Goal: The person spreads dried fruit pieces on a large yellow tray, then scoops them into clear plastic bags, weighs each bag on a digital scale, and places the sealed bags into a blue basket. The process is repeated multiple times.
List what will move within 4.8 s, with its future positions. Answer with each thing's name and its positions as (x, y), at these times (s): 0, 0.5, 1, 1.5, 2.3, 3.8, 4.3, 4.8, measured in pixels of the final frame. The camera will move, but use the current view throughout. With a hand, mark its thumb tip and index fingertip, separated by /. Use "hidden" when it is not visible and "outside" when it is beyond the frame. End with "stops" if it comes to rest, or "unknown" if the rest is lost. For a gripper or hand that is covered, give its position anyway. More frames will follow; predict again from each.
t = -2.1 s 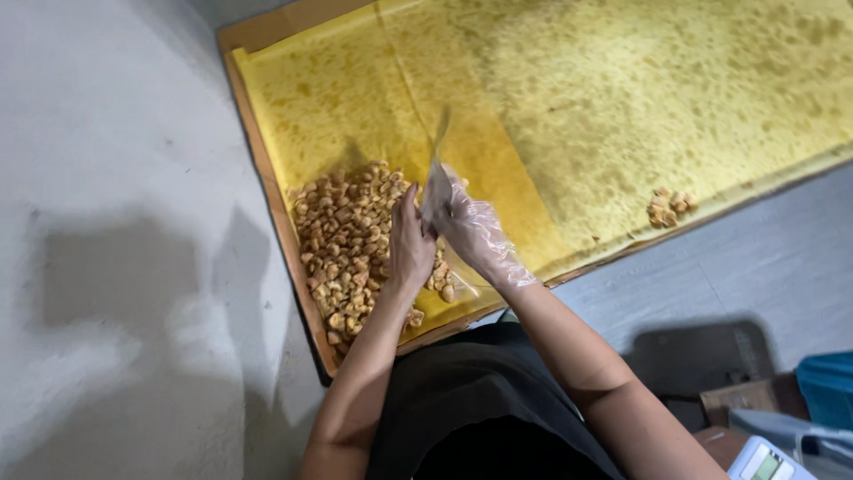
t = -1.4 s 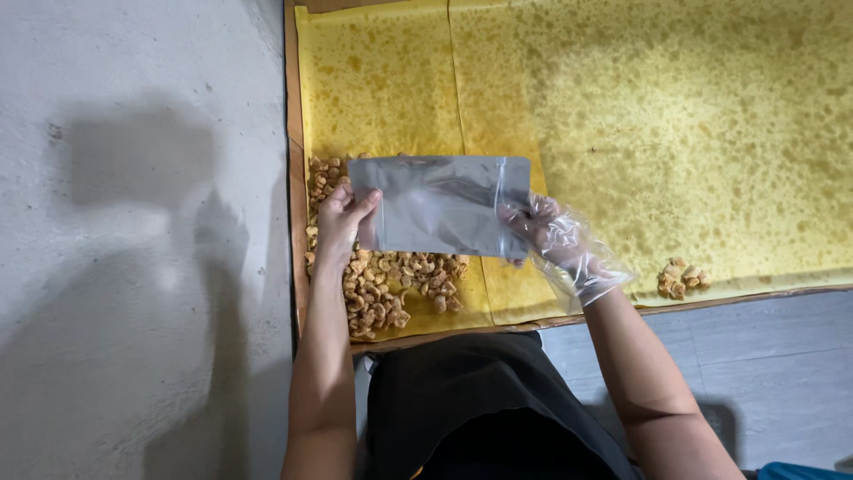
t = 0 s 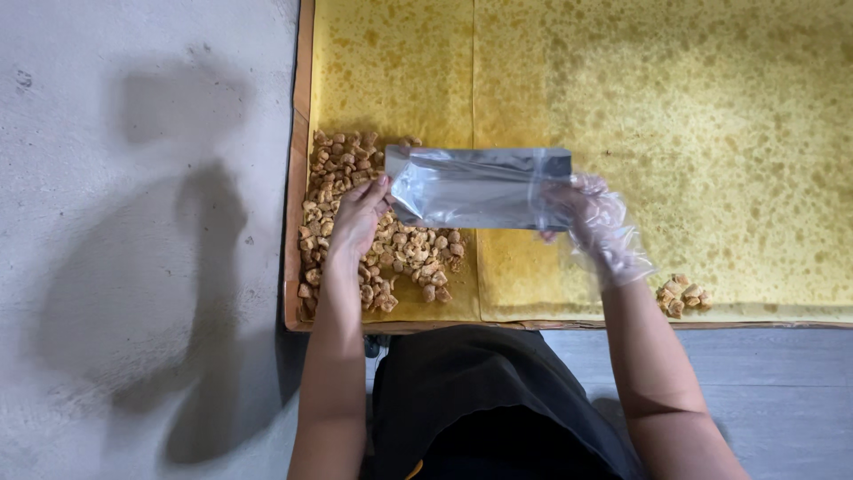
clear stand-up zip pouch: (477, 188) (430, 173) (294, 156) (290, 163) (311, 182) (364, 188) (318, 189) (318, 184)
heap of dried fruit pieces: (384, 243) (384, 243) (372, 204) (381, 207) (387, 209) (350, 218) (377, 207) (370, 194)
left hand: (383, 180)/(393, 187) (420, 197)/(428, 193) (269, 177)/(272, 129) (271, 186)/(269, 136) (292, 202)/(294, 158) (370, 209)/(351, 166) (321, 208)/(301, 165) (320, 202)/(300, 165)
right hand: (554, 188)/(543, 188) (431, 173)/(427, 161) (312, 263)/(306, 207) (323, 257)/(310, 224) (352, 261)/(326, 239) (425, 134)/(429, 136) (305, 298)/(303, 284) (362, 249)/(378, 215)

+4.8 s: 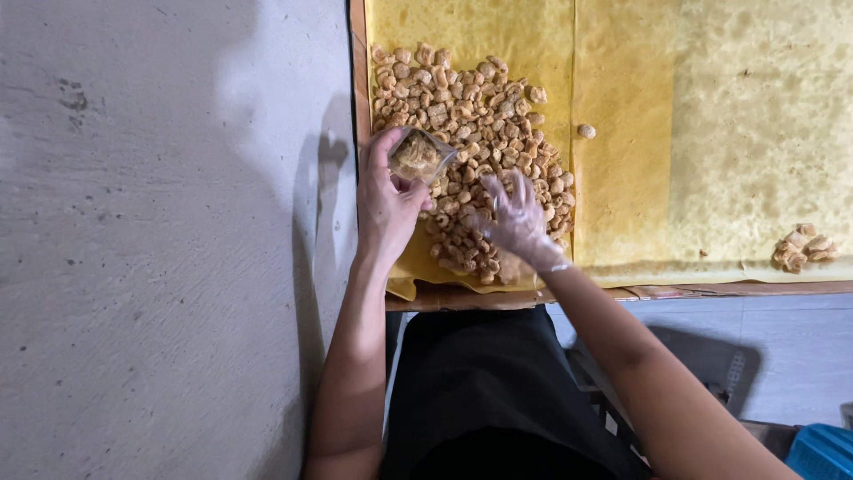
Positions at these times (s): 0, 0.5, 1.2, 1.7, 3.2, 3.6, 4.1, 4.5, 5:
clear stand-up zip pouch: (420, 157) (419, 170) (413, 182) (494, 162) (450, 173) (444, 170) (506, 167) (510, 165) (499, 156)
heap of dried fruit pieces: (473, 160) (476, 158) (478, 159) (436, 166) (468, 162) (475, 158) (442, 148) stops
left hand: (424, 181)/(395, 133) (423, 192)/(398, 144) (414, 207)/(392, 150) (498, 197)/(467, 137) (437, 194)/(435, 143) (431, 193)/(427, 138) (509, 182)/(483, 130) (515, 191)/(494, 131) (503, 176)/(495, 131)
right hand: (458, 224)/(470, 179) (445, 246)/(451, 200) (467, 230)/(455, 213) (534, 128)/(543, 106) (467, 278)/(457, 248) (474, 251)/(467, 230) (557, 143)/(582, 98) (552, 150)/(554, 124) (562, 111)/(551, 105)

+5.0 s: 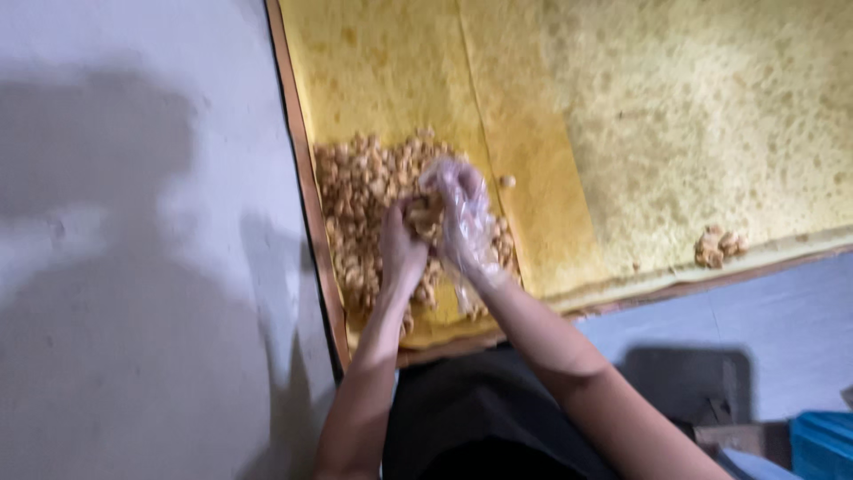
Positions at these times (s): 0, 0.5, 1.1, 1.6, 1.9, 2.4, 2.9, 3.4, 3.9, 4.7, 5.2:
clear stand-up zip pouch: (425, 216) (407, 234) (390, 233) (400, 234) (402, 236) (393, 239) (386, 236) (395, 233) (425, 229) (392, 239) (362, 224)
heap of dried fruit pieces: (373, 207) (373, 207) (411, 216) (410, 215) (410, 217) (413, 214) (403, 216) (409, 206) (400, 201) (397, 224) (396, 227)
left hand: (433, 231)/(418, 197) (404, 254)/(393, 208) (380, 254)/(376, 209) (387, 251)/(387, 211) (391, 254)/(391, 214) (378, 261)/(377, 221) (370, 260)/(367, 219) (393, 258)/(383, 210) (421, 241)/(412, 203) (384, 261)/(374, 219) (352, 246)/(341, 200)
right hand: (450, 174)/(444, 171) (511, 182)/(513, 179) (460, 242)/(479, 231) (480, 298)/(486, 268) (491, 279)/(494, 256) (458, 233)/(478, 211) (455, 184)/(457, 173) (440, 211)/(438, 197) (490, 177)/(488, 168) (443, 326)/(463, 271) (406, 291)/(410, 250)

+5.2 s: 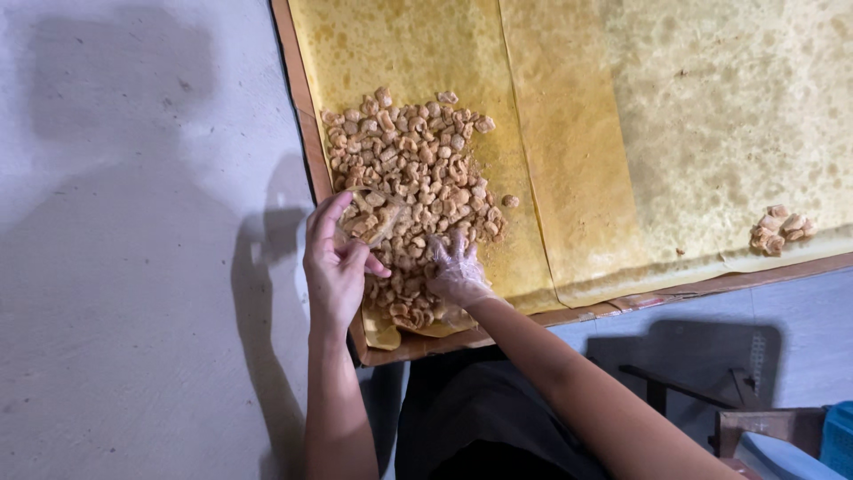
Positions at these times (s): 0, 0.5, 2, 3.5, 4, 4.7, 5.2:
clear stand-up zip pouch: (371, 219) (391, 209) outside outside outside outside outside
heap of dried fruit pieces: (411, 200) (412, 183) hidden hidden hidden hidden hidden
left hand: (359, 242)/(346, 191) (376, 232)/(371, 180) outside outside outside outside outside
right hand: (420, 275)/(425, 229) (428, 285)/(422, 255) outside outside outside outside outside

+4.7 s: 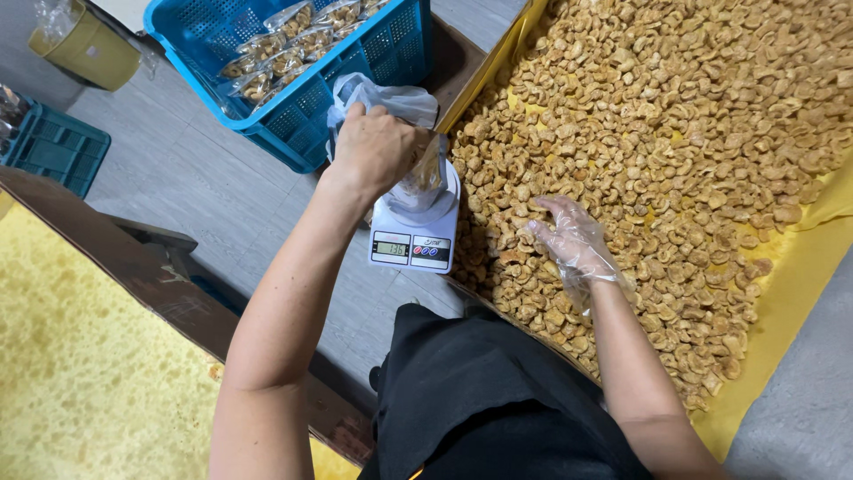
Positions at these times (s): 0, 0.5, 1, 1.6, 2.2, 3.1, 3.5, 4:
clear stand-up zip pouch: (421, 167) (418, 156) (439, 121) (517, 116) (495, 148) (484, 156) (486, 169) (484, 175)
left hand: (405, 153)/(412, 150) (433, 174)/(430, 112) (409, 79)/(397, 80) (519, 59)/(511, 58) (454, 134)/(455, 129) (480, 101)/(473, 96) (470, 162)/(496, 135) (475, 168)/(495, 139)
right hand: (528, 224)/(537, 201) (570, 215)/(580, 199) (502, 204)/(492, 200) (544, 170)/(516, 163) (527, 201)/(504, 185) (509, 223)/(491, 200) (512, 217)/(495, 205) (509, 220)/(496, 213)

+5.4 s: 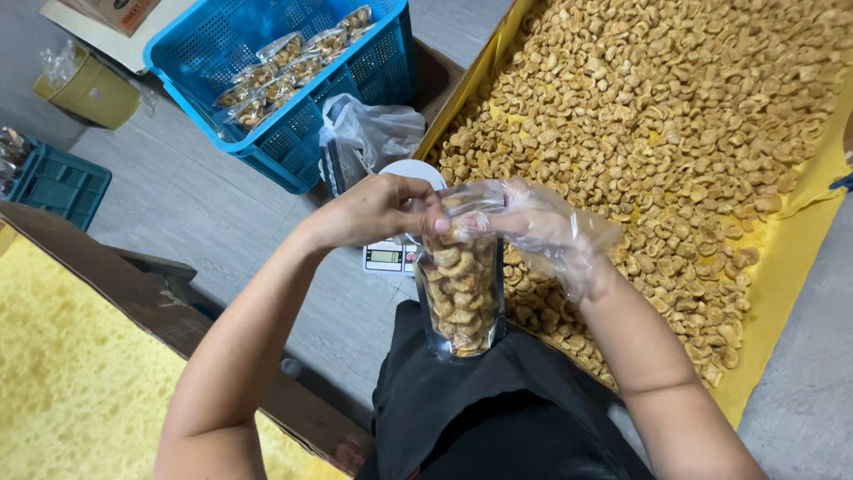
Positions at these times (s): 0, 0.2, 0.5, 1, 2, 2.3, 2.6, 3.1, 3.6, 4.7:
clear stand-up zip pouch: (460, 276) (456, 279) (456, 284) (449, 281) (433, 279) (337, 198) outside (323, 35) (308, 20) hidden
left hand: (439, 228)/(429, 224) (435, 229)/(427, 221) (435, 236)/(423, 228) (456, 215)/(451, 203) (395, 223)/(399, 216) (301, 155)/(323, 147) (201, 2)/outside (315, 29)/(319, 16) (304, 27)/(305, 24) (303, 222)/(303, 215)
right hand: (465, 228)/(451, 205) (456, 224)/(452, 206) (465, 227)/(458, 212) (466, 214)/(462, 208) (442, 205)/(434, 209) (391, 132)/(379, 132) (331, 75)/(331, 77) (333, 92)/(333, 92) (339, 54)/(344, 55) (325, 179)/(321, 176)

